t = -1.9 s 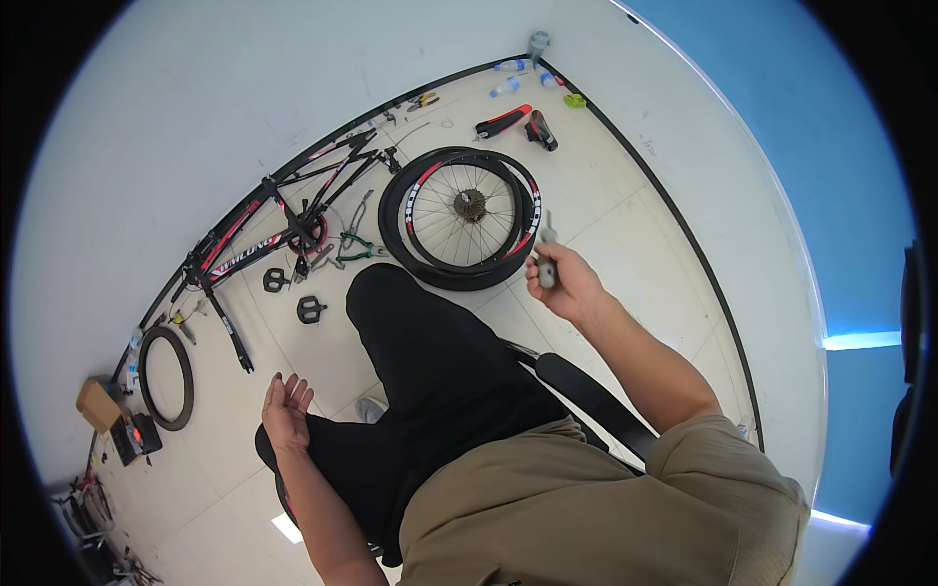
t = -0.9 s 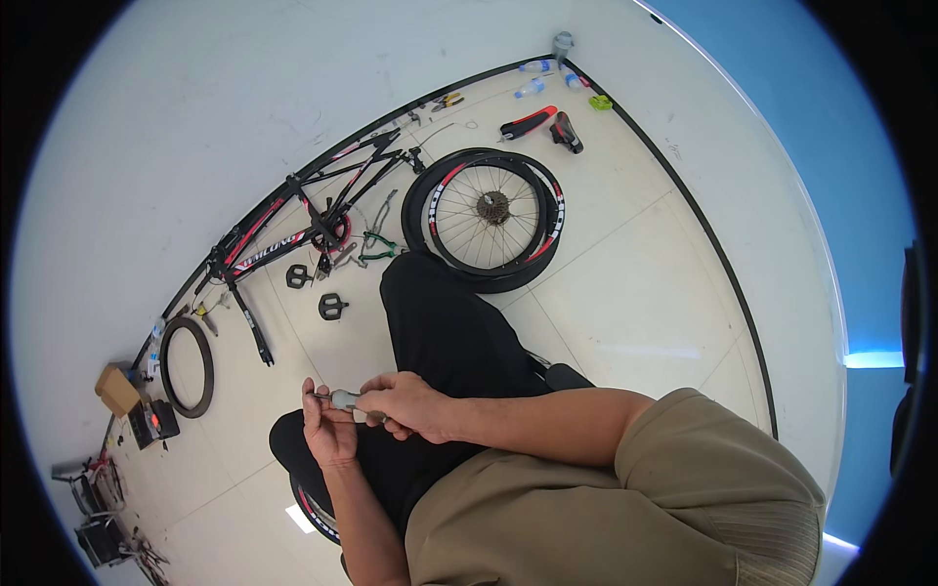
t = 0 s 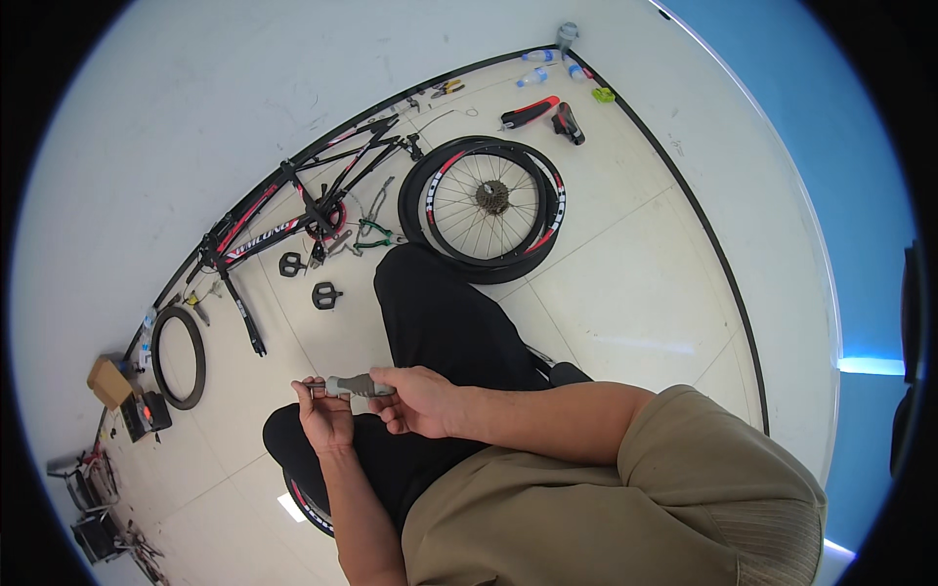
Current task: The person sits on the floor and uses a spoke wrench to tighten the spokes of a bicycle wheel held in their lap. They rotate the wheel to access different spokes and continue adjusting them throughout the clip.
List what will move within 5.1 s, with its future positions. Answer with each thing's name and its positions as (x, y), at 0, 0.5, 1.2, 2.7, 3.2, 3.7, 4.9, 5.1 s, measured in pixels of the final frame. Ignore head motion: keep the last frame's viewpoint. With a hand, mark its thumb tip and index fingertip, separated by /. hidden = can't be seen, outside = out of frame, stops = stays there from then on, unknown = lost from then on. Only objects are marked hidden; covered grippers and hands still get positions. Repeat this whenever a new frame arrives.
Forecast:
gray-handled screwdriver: (349, 385) (349, 386) (349, 387) (346, 390) (342, 392) (341, 401) (452, 197) (528, 149)
front bicycle wheel with knobby tire: (308, 504) (308, 504) (308, 504) (308, 504) (308, 504) (308, 504) (332, 495) (333, 494)
left hand: (292, 384)/(308, 383) (293, 384)/(305, 380) (292, 384)/(304, 383) (291, 387)/(300, 385) (286, 389)/(297, 385) (292, 391)/(300, 385) (403, 515)/(398, 513) (414, 502)/(406, 497)
right hand: (374, 371)/(374, 390) (374, 376)/(374, 392) (372, 377)/(373, 392) (381, 402)/(359, 385) (379, 401)/(361, 385) (368, 414)/(360, 397) (454, 186)/(439, 199) (529, 136)/(520, 151)

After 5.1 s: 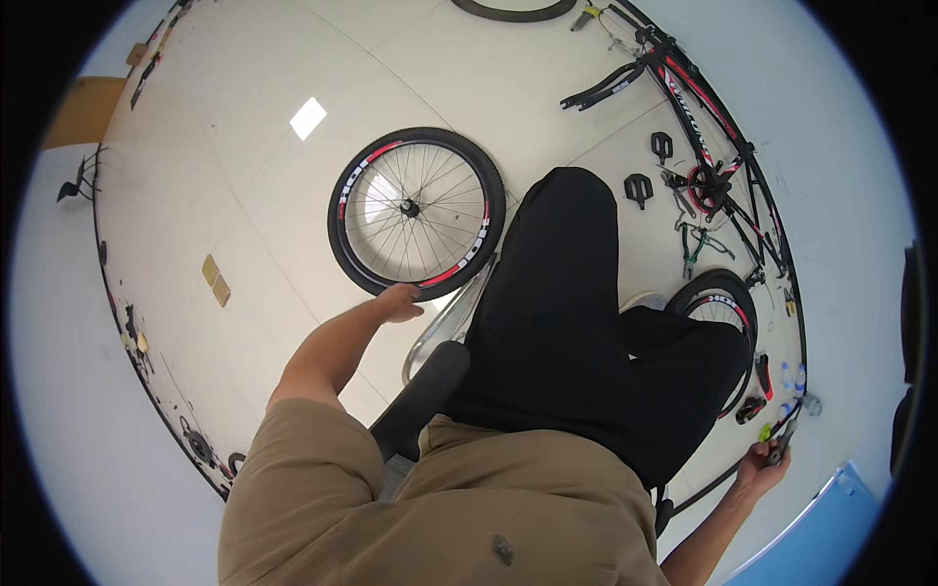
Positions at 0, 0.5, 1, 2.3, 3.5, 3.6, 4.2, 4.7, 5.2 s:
gray-handled screwdriver: (781, 442) (733, 509) (763, 508) (723, 451) (746, 402) (747, 401) (720, 383) stops
front bicycle wheel with knobby tire: (413, 212) (411, 212) (414, 212) (462, 85) (688, 277) stops
left hand: (421, 313)/(417, 296) (445, 304)/(439, 286) (456, 263)/(435, 260) (425, 21)/(426, 37) (667, 235)/(646, 218) (667, 237)/(644, 210) (653, 258)/(648, 209) (650, 254)/(648, 211) (653, 257)/(650, 219)
right hand: (788, 444)/(781, 438) (744, 508)/(732, 510) (773, 511)/(761, 513) (728, 460)/(718, 458) (749, 418)/(737, 418) (749, 418)/(737, 417) (720, 403)/(718, 384) stops

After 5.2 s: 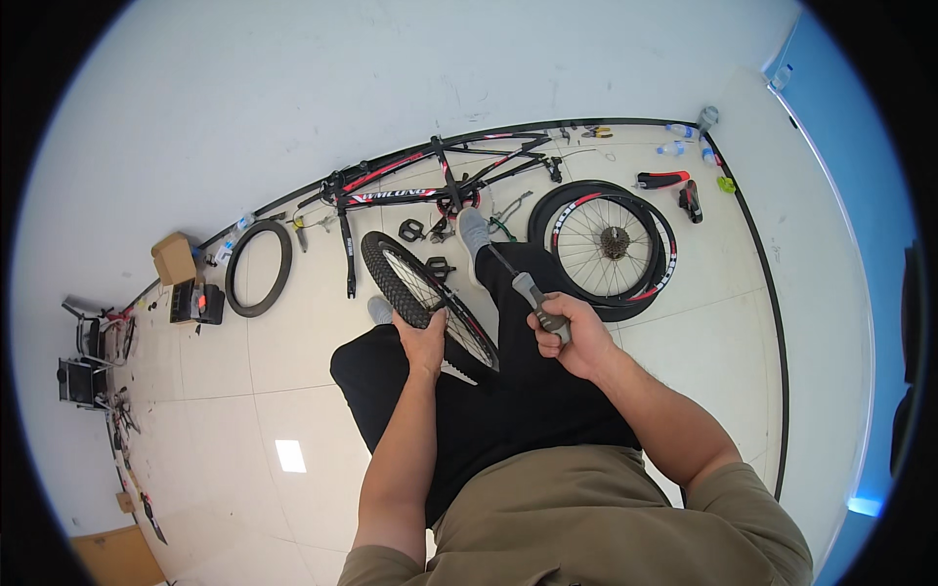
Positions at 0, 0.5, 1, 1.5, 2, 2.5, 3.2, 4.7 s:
gray-handled screwdriver: (535, 299) (534, 298) (532, 298) (531, 299) (513, 302) (465, 312) stops
right hand: (550, 304)/(542, 306) (549, 303)/(542, 307) (547, 302)/(543, 305) (545, 304)/(539, 305) (526, 302)/(522, 308) (466, 307)/(468, 316) (474, 307)/(477, 315) (451, 314)/(458, 323)

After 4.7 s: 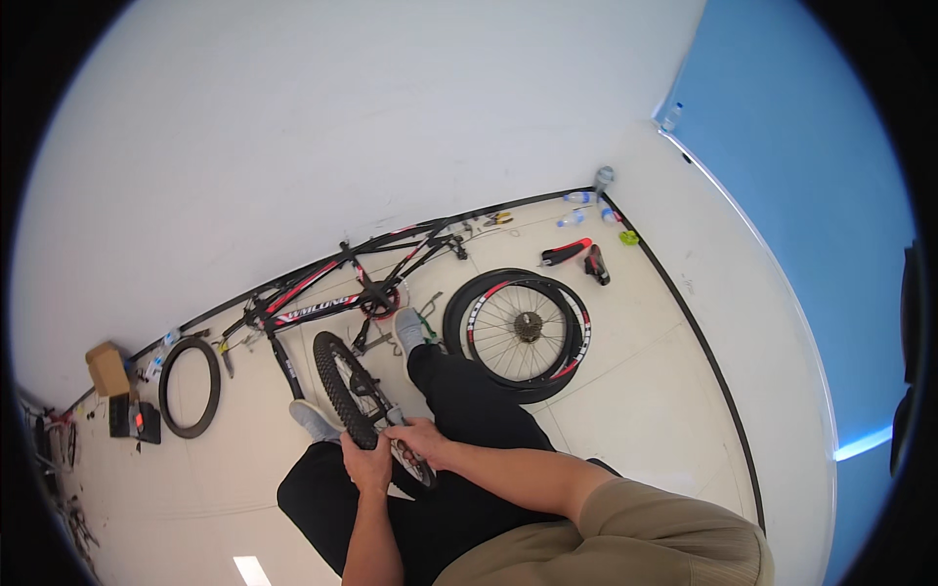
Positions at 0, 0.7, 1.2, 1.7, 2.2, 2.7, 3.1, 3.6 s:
left hand: (380, 432)/(358, 431) (395, 431)/(371, 428) (399, 430)/(374, 422) (403, 438)/(363, 416) (389, 436)/(356, 426) (390, 440)/(360, 424) stops
right hand: (386, 430)/(394, 437) (392, 426)/(397, 428) (398, 420)/(397, 419) (394, 417)/(393, 415) (387, 427)/(389, 427) (380, 419)/(378, 414) (380, 409)/(374, 414) (380, 409)/(372, 414)

